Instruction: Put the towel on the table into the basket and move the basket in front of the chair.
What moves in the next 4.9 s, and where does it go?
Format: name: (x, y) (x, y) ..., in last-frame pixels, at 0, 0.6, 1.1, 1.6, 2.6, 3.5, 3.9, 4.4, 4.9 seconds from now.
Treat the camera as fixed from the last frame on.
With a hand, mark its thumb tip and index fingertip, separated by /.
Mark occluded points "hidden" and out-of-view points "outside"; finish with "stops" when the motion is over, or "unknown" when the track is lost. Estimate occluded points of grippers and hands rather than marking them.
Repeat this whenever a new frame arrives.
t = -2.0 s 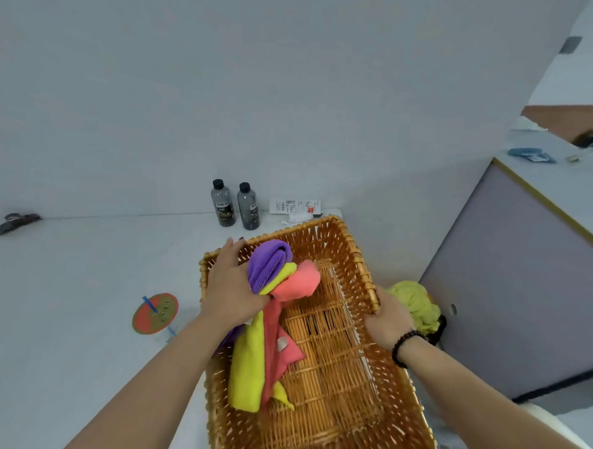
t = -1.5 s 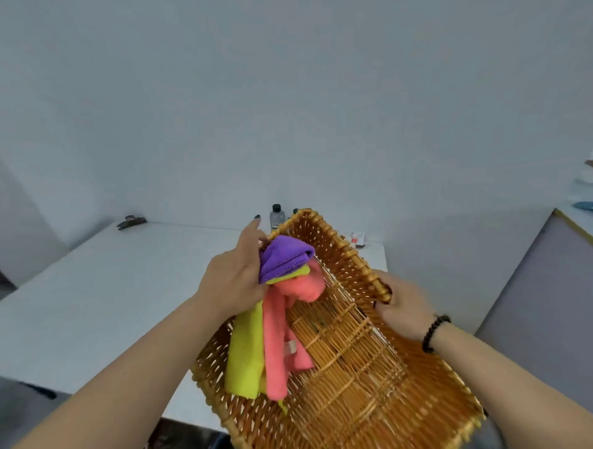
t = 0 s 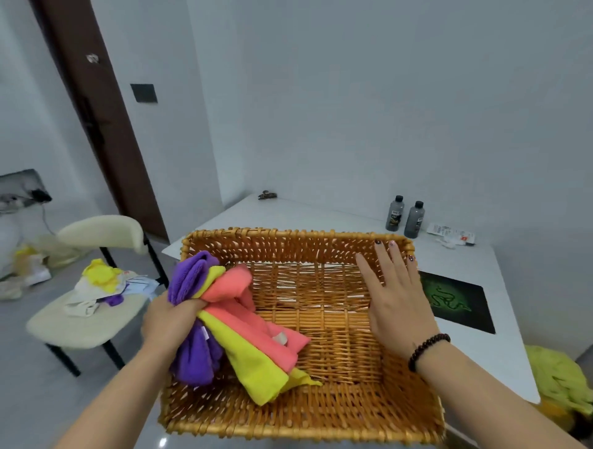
wicker basket: (306, 329) (240, 295) (129, 291) (11, 293) outside outside outside outside outside
bunch of purple, yellow and pink towels: (232, 324) (172, 320) (73, 318) outside outside outside outside outside outside
left hand: (206, 297)/(202, 296) (142, 302)/(129, 300) (35, 296)/(32, 297) outside outside outside outside outside outside
right hand: (382, 310)/(365, 257) (320, 265)/(319, 244) (233, 263)/(233, 253) (145, 265)/(144, 257) (82, 219)/(82, 213) (6, 231)/(6, 228) (11, 271)/(15, 268) (10, 334)/(27, 330) (22, 377)/(40, 371)

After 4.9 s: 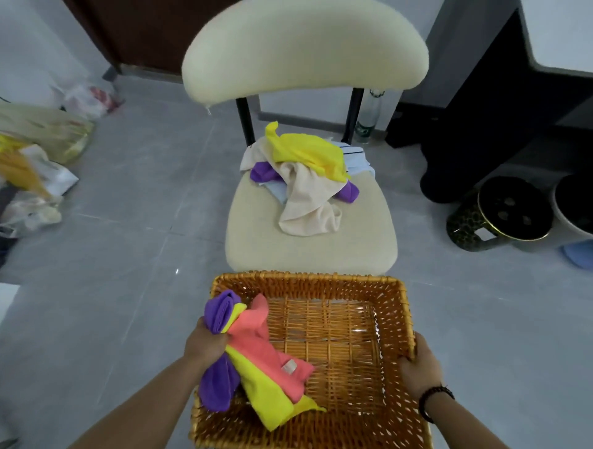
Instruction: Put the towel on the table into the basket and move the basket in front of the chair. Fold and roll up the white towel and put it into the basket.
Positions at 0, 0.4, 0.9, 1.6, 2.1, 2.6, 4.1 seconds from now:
wicker basket: (313, 356) (313, 351) (314, 333) (311, 333) (309, 345) stops
bunch of purple, yellow and pink towels: (248, 359) (260, 356) (272, 335) (273, 334) (295, 333) (313, 363) (340, 305)
left hand: (231, 335)/(224, 325) (240, 347)/(238, 341) (264, 326)/(257, 324) (259, 321)/(255, 319) (295, 331)/(289, 321) (302, 350)/(298, 333) (268, 272)/(271, 270)
right hand: (400, 355)/(401, 334) (374, 344)/(379, 329) (360, 321)/(367, 319) (351, 320)/(360, 317) (316, 337)/(315, 316) (334, 364)/(340, 356) (356, 285)/(353, 285)

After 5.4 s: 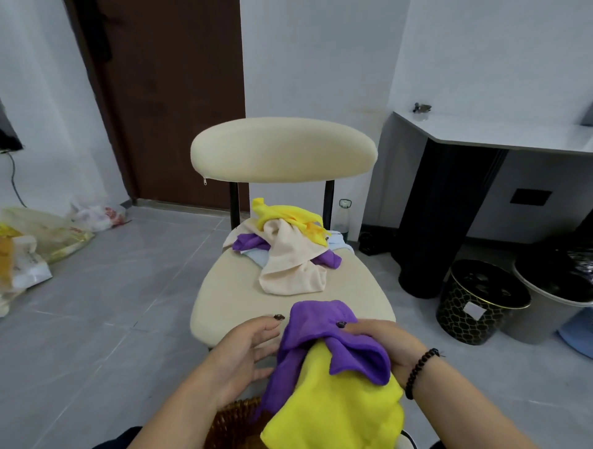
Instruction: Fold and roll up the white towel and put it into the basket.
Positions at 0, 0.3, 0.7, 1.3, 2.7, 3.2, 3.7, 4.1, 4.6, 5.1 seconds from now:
bunch of purple, yellow and pink towels: (332, 380) (289, 324) (262, 266) (245, 267) (243, 256) (251, 261) (248, 266) (244, 268) (253, 275) (249, 273)
white towel with red band: (289, 259) (289, 259) (289, 259) (289, 259) (289, 259) (289, 259) (289, 259) (289, 259) (308, 251) (305, 220)
light blue striped towel: (337, 242) (337, 242) (337, 242) (337, 242) (327, 224) (368, 206) (328, 174) (260, 226) (269, 225) (252, 213)
yellow towel: (291, 218) (291, 218) (291, 218) (272, 224) (284, 241) (292, 240) (284, 238) (296, 254) (287, 258) (268, 240)
left hand: (285, 327)/(284, 323) (298, 302)/(292, 271) (271, 256)/(260, 237) (234, 241)/(210, 225) (297, 267)/(260, 226) (298, 260)/(269, 228) (278, 252)/(264, 238) (285, 260)/(235, 215) (266, 248)/(253, 222) (242, 235)/(232, 223)
right hand: (336, 336)/(335, 336) (295, 276)/(298, 257) (296, 208)/(300, 204) (288, 248)/(286, 231) (334, 225)/(331, 226) (398, 180)/(391, 179) (370, 136)/(365, 136) (269, 220)/(265, 221) (323, 257)/(341, 252) (291, 280)/(293, 254)

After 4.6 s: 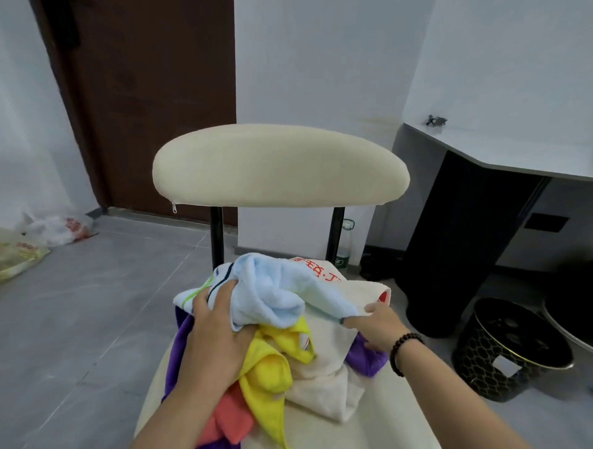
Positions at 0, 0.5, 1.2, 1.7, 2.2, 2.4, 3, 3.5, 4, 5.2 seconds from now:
bunch of purple, yellow and pink towels: (236, 389) (230, 381) (228, 379) (233, 374) (246, 393) stops
white towel with red band: (329, 347) (331, 303) (333, 226) (479, 218) outside outside outside outside outside outside
light blue striped towel: (264, 290) (239, 271) (240, 274) (287, 294) (298, 296) stops
yellow towel: (289, 338) (262, 309) (273, 309) (308, 349) (330, 337) (338, 333) stops
left hand: (257, 317)/(240, 277) (223, 299)/(208, 277) (259, 308)/(219, 268) (303, 351)/(294, 287) outside/(286, 369) outside/(268, 409) outside/(260, 391) outside/(318, 434) outside outside
right hand: (338, 322)/(359, 309) (292, 359)/(295, 318) (383, 154)/(370, 142) (547, 74)/(521, 68) (463, 356)/(446, 327) (389, 440)/(388, 382) (357, 410)/(355, 424) (341, 395)/(339, 396) outside (449, 414)/(426, 423)

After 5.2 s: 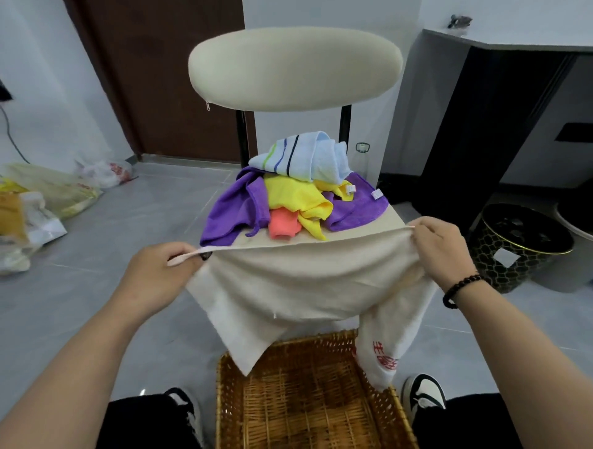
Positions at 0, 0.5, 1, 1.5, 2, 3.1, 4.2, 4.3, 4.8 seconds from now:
white towel with red band: (315, 282) (316, 328) (289, 338) (279, 305) (290, 311) (314, 391) (295, 350) (294, 352) (317, 322)
left hand: (204, 254)/(204, 266) (297, 279)/(292, 284) (274, 257)/(264, 262) (208, 235)/(217, 244) (212, 247)/(214, 259) (235, 273)/(224, 251) (295, 280)/(300, 266) (294, 281)/(294, 268) (241, 296)/(261, 285)
right hand: (418, 230)/(400, 237) (337, 255)/(331, 261) (331, 274)/(321, 278) (370, 285)/(374, 291) (394, 269)/(383, 275) (352, 293)/(359, 295) (302, 277)/(304, 264) (302, 278)/(307, 269) (361, 240)/(370, 239)

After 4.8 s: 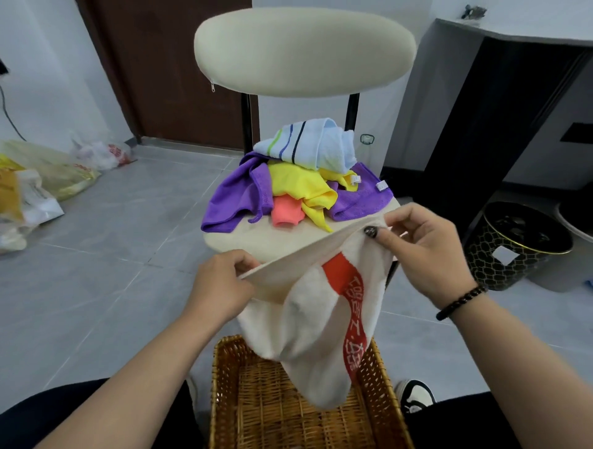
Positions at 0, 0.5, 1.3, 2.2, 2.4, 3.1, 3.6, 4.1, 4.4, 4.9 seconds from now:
white towel with red band: (320, 310) (330, 305) (316, 307) (311, 351) (323, 335) (295, 334) (289, 290) (317, 302) (319, 273) (312, 221)
left hand: (243, 282)/(263, 271) (220, 289)/(232, 286) (223, 305)/(213, 305) (330, 280)/(318, 280) (326, 275)/(314, 284) (228, 224)/(227, 234) (192, 228)/(190, 232) (204, 234)/(206, 224) (199, 204)/(198, 198) (218, 151)/(212, 151)
right hand: (367, 229)/(377, 228) (432, 229)/(435, 232) (390, 237)/(396, 237) (334, 268)/(336, 262) (331, 264)/(331, 265) (321, 321)/(334, 327) (378, 279)/(380, 287) (430, 254)/(429, 251) (442, 200)/(435, 196) (398, 172)/(395, 156)

